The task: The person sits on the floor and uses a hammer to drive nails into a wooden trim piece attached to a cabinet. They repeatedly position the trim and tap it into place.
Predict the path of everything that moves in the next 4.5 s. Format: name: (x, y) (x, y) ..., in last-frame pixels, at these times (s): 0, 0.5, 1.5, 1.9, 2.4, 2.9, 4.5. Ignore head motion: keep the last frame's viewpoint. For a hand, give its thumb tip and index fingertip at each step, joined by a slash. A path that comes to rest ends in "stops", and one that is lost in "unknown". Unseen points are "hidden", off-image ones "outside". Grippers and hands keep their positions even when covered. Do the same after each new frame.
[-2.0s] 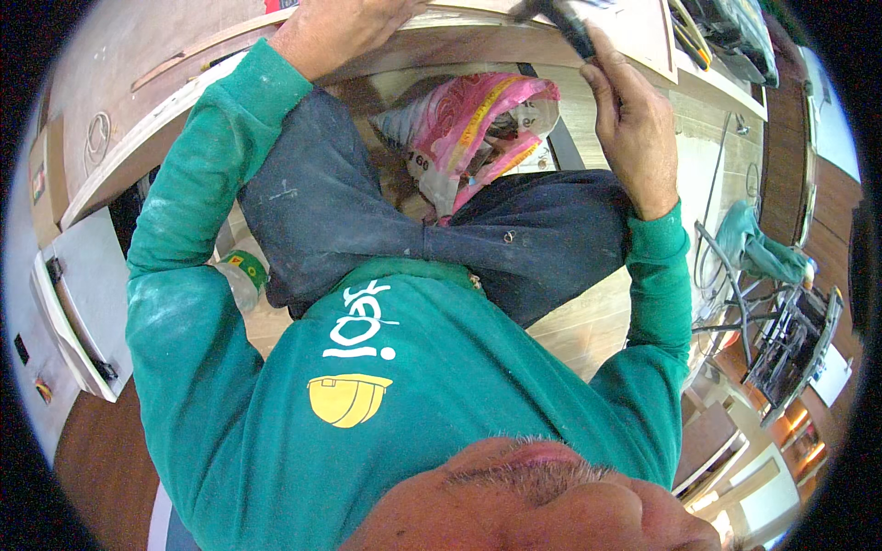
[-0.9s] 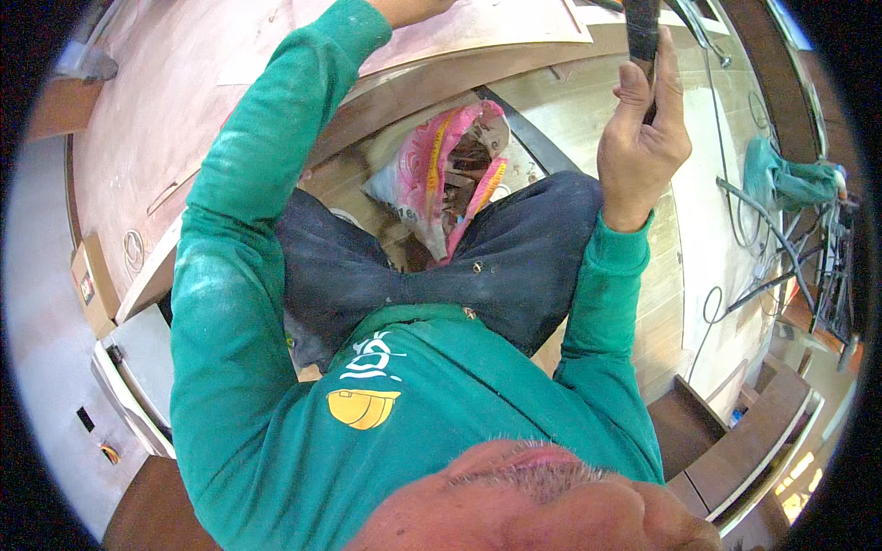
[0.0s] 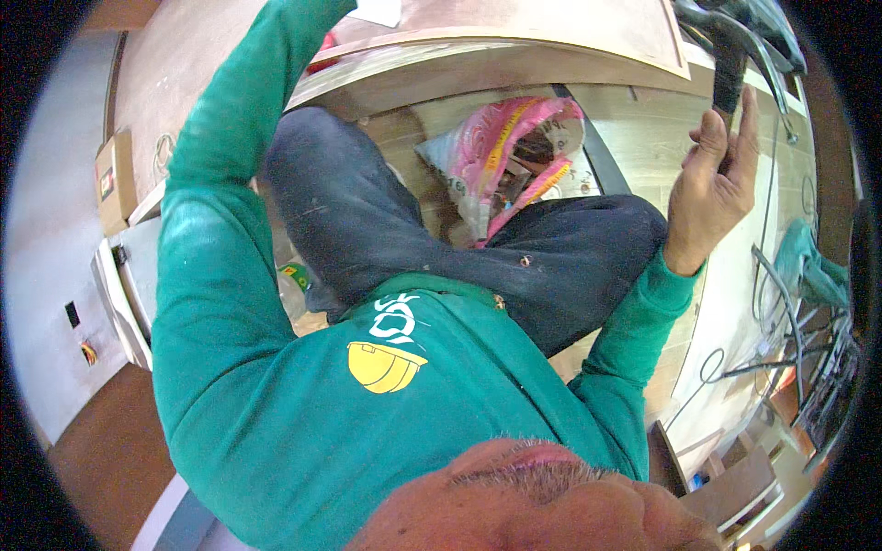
claw hammer with black grip: (728, 76) (719, 34) (588, 41) (569, 41) (487, 30) (480, 22) (478, 34)
small white rectangular sheet: (376, 11) (391, 23) (394, 26) (398, 27) hidden hidden hidden
left hand: outside (395, 2)/outside (425, 30)/(427, 25) (428, 31)/(426, 24) (426, 28)/(425, 25) (428, 28)/(422, 26) (403, 38)/(393, 31)
right hand: (708, 117)/(739, 93) (698, 80)/(751, 51) (592, 59)/(632, 8) (572, 59)/(614, 8) (516, 49)/outside (512, 48)/outside (516, 54)/outside

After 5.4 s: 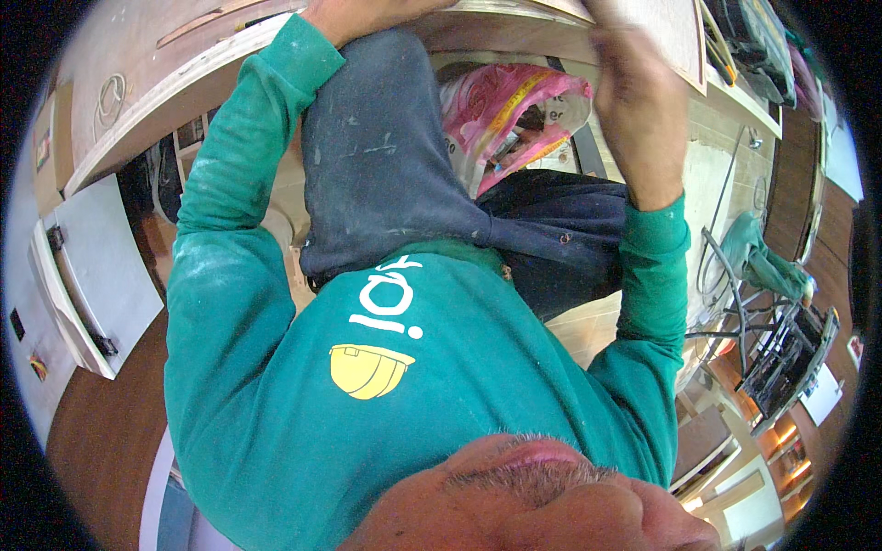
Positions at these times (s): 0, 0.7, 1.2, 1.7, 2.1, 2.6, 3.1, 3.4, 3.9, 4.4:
claw hammer with black grip: (593, 7) (632, 9) (553, 6) outside outside (740, 179) (583, 229) (570, 243) hidden hidden
left hand: outside outside outside outside outside outside outside outside outside (134, 168)/(128, 154)
right hand: (625, 38)/outside (620, 50)/outside (595, 59)/outside (603, 43)/outside (616, 44)/outside (718, 205)/(728, 195) (576, 228)/(576, 234) (563, 241)/(560, 250) (583, 207)/(600, 196) (592, 246)/(605, 237)

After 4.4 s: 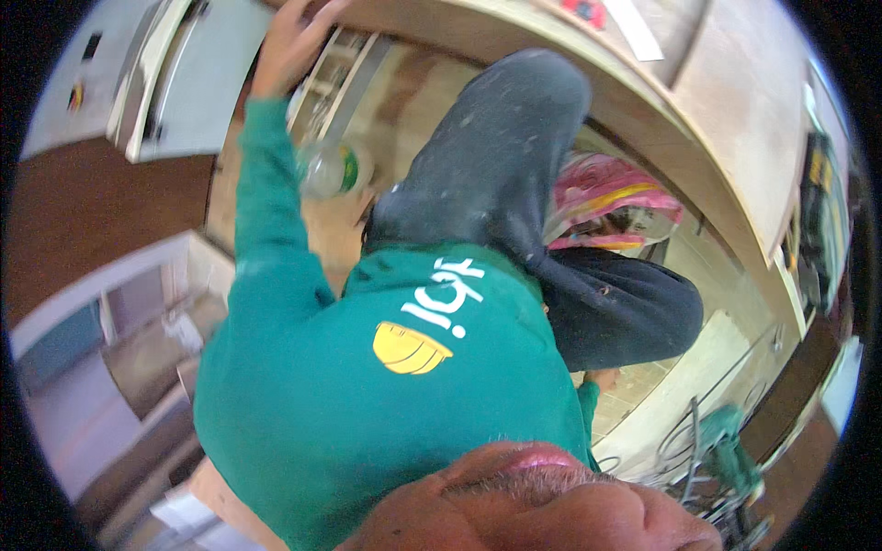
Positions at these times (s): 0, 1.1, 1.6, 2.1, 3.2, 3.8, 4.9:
hand saw with wooden handle: hidden (725, 489) (663, 265) (630, 242) (594, 294) (614, 267) (622, 246)
left hand: outside (667, 96)/(673, 84) (681, 98)/(671, 88) (678, 81)/(669, 81) stops
right hand: (596, 362)/(611, 362) (660, 458)/(664, 445) (584, 300)/(621, 291) (544, 301)/(599, 287) (508, 351)/(565, 330) (543, 316)/(599, 303) (576, 282)/(623, 269)

